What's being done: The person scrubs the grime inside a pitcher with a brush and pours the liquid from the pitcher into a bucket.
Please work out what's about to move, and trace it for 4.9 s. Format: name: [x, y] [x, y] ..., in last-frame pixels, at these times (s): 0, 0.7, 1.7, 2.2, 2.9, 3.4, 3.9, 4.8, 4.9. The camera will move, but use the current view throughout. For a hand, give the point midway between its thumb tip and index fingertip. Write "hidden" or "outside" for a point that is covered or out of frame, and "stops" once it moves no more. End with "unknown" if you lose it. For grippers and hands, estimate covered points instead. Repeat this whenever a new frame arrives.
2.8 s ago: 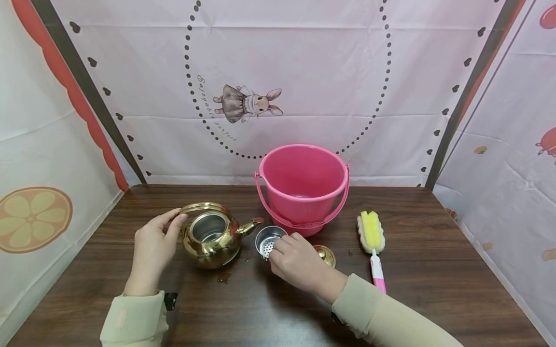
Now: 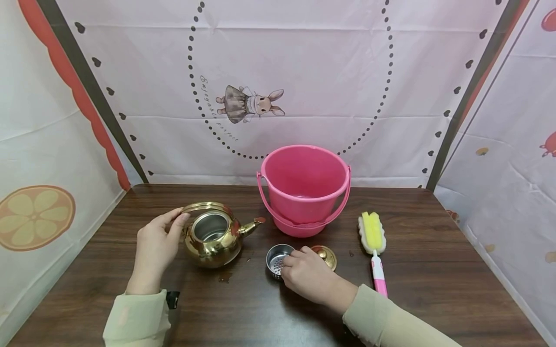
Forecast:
right hand: [274, 273] [272, 263] [299, 250] [312, 246] [324, 249] [332, 251] [342, 255] [361, 279] [361, 281]

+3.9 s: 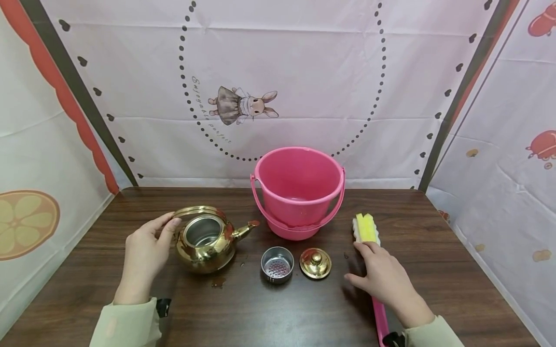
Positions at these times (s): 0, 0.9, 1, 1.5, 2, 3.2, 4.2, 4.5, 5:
yellow sponge brush with pink handle: [367, 237] [367, 237] [372, 268] [372, 267] [367, 265] [375, 252] [381, 243] [380, 237] [379, 231]
right hand: [338, 258] [356, 281] [356, 283] [362, 289] [369, 288] [372, 275] [378, 270] [376, 262] [374, 258]

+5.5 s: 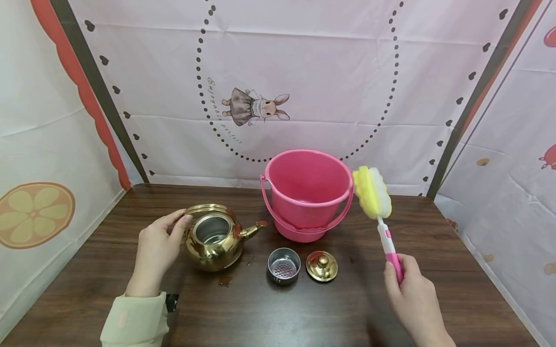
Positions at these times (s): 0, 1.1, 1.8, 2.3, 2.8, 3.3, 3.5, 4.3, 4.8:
yellow sponge brush with pink handle: [384, 231] [353, 232] [336, 235] [322, 238] [313, 241] [304, 244] [298, 245] [272, 257] [268, 260]
right hand: [378, 259] [349, 264] [335, 266] [323, 268] [316, 270] [309, 272] [304, 273] [284, 286] [281, 288]

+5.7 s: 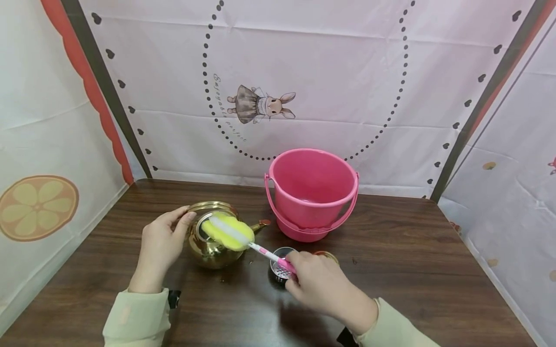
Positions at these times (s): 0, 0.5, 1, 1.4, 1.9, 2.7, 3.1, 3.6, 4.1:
yellow sponge brush with pink handle: [255, 247] [248, 234] [241, 231] [236, 229] [232, 227] stops
right hand: [282, 271] [278, 245] [265, 241] [259, 242] [250, 232] [248, 238] stops

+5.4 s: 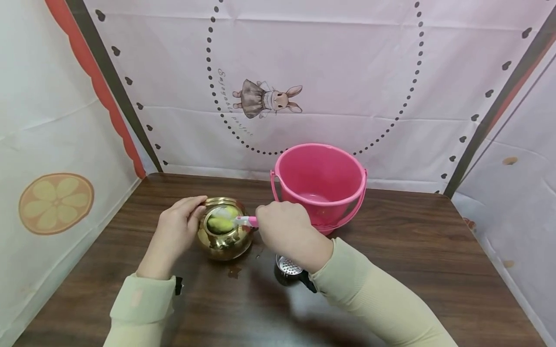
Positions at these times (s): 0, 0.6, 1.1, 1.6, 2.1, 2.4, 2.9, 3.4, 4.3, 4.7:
yellow sponge brush with pink handle: [238, 221] [237, 221] [237, 219] [236, 219] [234, 219] [232, 220] [230, 221] [228, 225] [230, 229] [231, 229]
right hand: [257, 227] [257, 225] [257, 225] [252, 224] [246, 224] [244, 223] [241, 224] [243, 223] [243, 226] [249, 220]

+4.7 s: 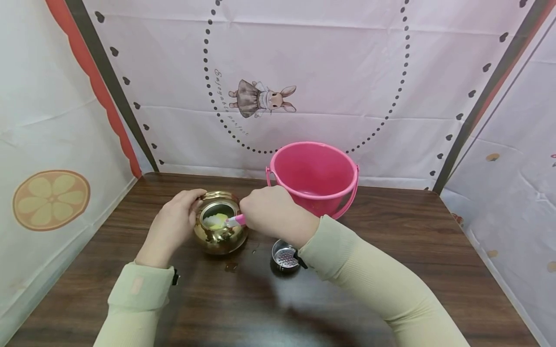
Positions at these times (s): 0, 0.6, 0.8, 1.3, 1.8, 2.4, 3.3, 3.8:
yellow sponge brush with pink handle: [228, 223] [233, 222] [233, 221] [236, 220] [237, 217] stops
right hand: [245, 214] [246, 213] [248, 212] [250, 209] [251, 206] [252, 206] [255, 207] [251, 210]

